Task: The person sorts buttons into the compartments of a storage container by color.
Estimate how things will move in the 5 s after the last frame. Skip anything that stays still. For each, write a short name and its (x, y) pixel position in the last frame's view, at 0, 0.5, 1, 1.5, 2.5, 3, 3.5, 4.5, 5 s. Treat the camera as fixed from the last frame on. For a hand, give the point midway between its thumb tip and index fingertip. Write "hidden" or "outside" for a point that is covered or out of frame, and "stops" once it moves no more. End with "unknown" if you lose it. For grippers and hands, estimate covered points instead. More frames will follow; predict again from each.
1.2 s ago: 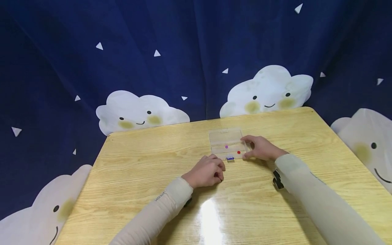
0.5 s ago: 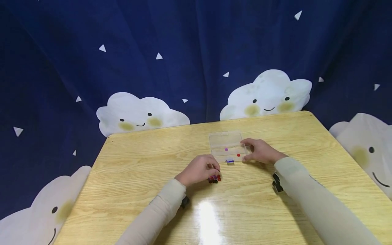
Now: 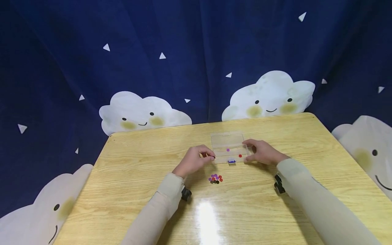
dark brown button: (214, 157) (212, 153) (213, 150) (213, 150) (222, 153) (222, 154) (222, 154) (222, 158) (224, 158)
left hand: (216, 157) (213, 153) (216, 150) (215, 150) (223, 154) (223, 154) (224, 154) (224, 155) (219, 157)

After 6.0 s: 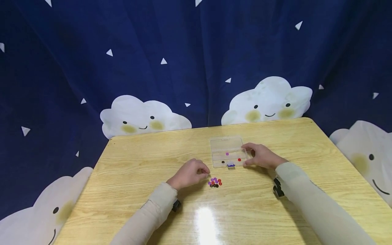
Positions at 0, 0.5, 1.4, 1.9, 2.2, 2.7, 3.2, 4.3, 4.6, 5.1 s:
purple button: (209, 182) (209, 182) (209, 182) (210, 182) (210, 182) (210, 181) (209, 182) (204, 161) (210, 151) (214, 146)
left hand: (210, 175) (212, 179) (212, 182) (212, 182) (212, 182) (211, 183) (210, 185) (206, 160) (212, 152) (215, 147)

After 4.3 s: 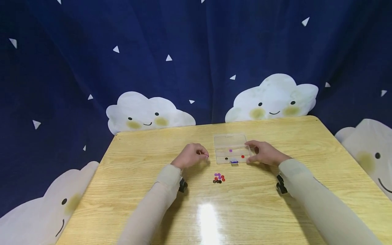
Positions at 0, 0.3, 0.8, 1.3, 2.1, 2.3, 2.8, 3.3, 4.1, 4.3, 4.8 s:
purple button: (208, 157) (214, 148) (217, 143) (222, 143) (228, 145) (229, 145) (228, 147) (226, 149) stops
left hand: (210, 157) (216, 149) (219, 144) (224, 144) (231, 144) (231, 145) (230, 147) (228, 148) (230, 149) (229, 149) (223, 155)

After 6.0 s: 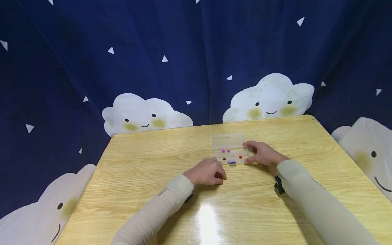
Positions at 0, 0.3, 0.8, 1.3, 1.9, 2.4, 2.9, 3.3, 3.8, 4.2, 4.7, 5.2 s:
red button: (222, 180) (222, 180) (221, 181) (222, 180) (223, 179) (222, 172) (226, 164) (230, 157) (234, 151) (235, 150) (237, 150) (238, 150)
left hand: (225, 181) (224, 181) (223, 180) (223, 181) (225, 179) (224, 171) (229, 165) (232, 157) (235, 151) (236, 150) (239, 150) (240, 151)

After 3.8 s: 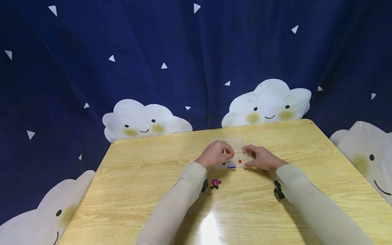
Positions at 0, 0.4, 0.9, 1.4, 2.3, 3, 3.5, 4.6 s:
left hand: (234, 155) (235, 154) (238, 154) (239, 155) (241, 157) (238, 158) (238, 157) (228, 168)

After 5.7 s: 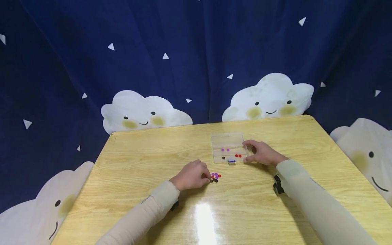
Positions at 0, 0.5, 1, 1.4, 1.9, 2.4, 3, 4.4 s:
dark brown button: (211, 180) (212, 180) (213, 180) (212, 180) (210, 177) (209, 164) (217, 149) (223, 152)
left hand: (211, 181) (213, 181) (213, 182) (214, 183) (212, 177) (211, 165) (218, 149) (224, 151)

